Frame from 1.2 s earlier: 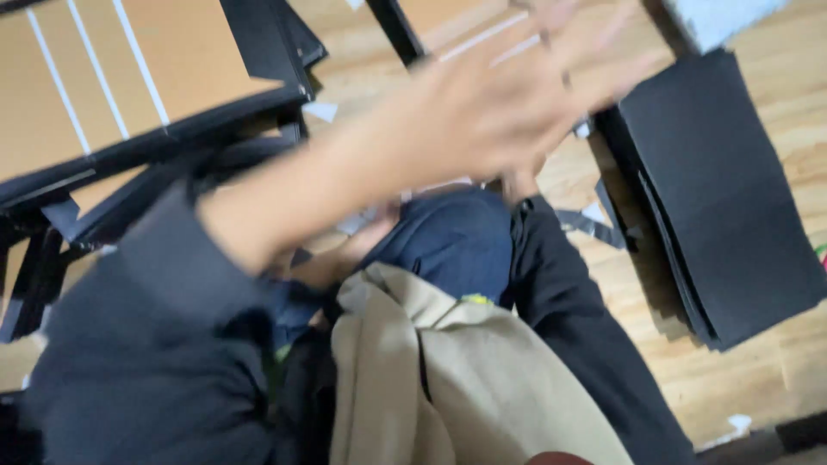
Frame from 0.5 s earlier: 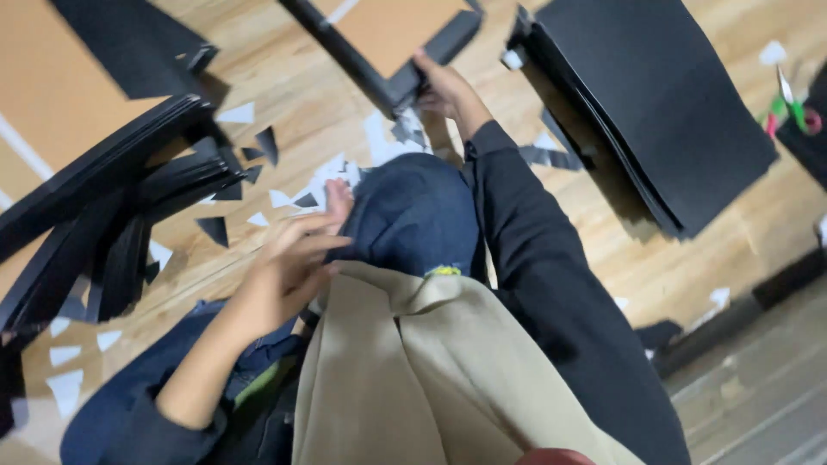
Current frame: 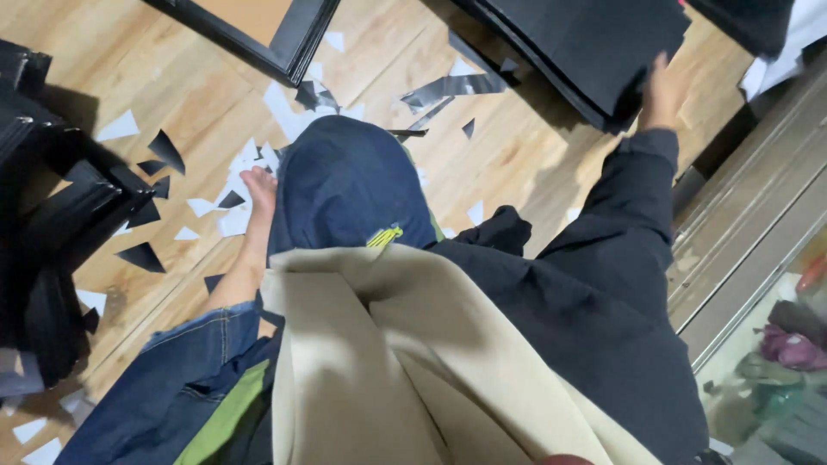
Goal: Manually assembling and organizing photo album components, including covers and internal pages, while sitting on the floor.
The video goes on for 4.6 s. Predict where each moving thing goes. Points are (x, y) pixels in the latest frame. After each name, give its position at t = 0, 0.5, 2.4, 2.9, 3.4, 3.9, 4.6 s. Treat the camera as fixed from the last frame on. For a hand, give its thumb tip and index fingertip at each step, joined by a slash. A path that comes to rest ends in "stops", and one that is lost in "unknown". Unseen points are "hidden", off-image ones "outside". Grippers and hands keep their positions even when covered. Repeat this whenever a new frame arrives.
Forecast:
stack of black album covers: (584, 46) (587, 33) outside (423, 68) (380, 67) (89, 178) (132, 200)
left hand: (233, 163)/(257, 165) (232, 147)/(253, 156) (0, 174)/outside (365, 101)/(357, 60) (124, 176)/(55, 143) (48, 278)/outside (121, 246)/(2, 193)
right hand: (661, 43)/(672, 63) (625, 59)/(628, 69) (476, 39)/(480, 5) (455, 138)/(471, 64) (518, 140)/outside (178, 121)/(92, 9) (218, 123)/(148, 19)

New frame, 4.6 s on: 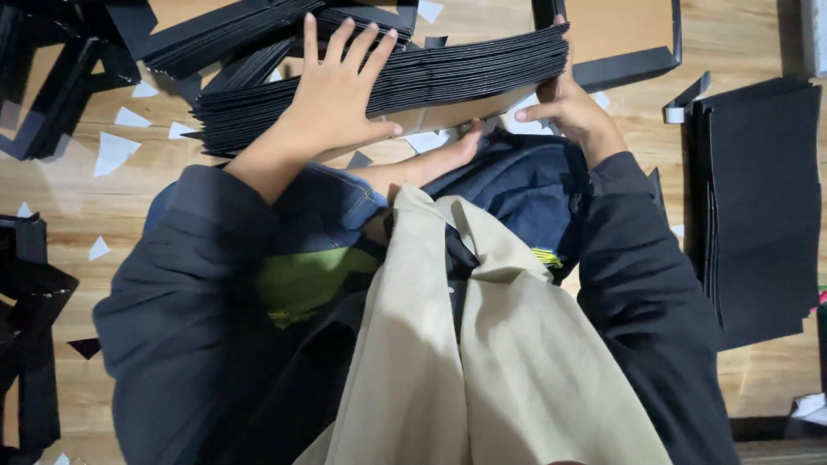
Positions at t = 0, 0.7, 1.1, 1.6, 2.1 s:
stack of black album covers: (394, 93) (401, 87) (392, 75) (400, 81) (389, 77)
left hand: (401, 129)/(396, 33) (320, 150)/(324, 40) (295, 136)/(281, 63) (286, 127)/(275, 72) (370, 111)/(362, 32)
right hand: (519, 115)/(564, 24) (570, 40)/(562, 13) (572, 6)/(554, 8) (590, 43)/(590, 13) (570, 13)/outside

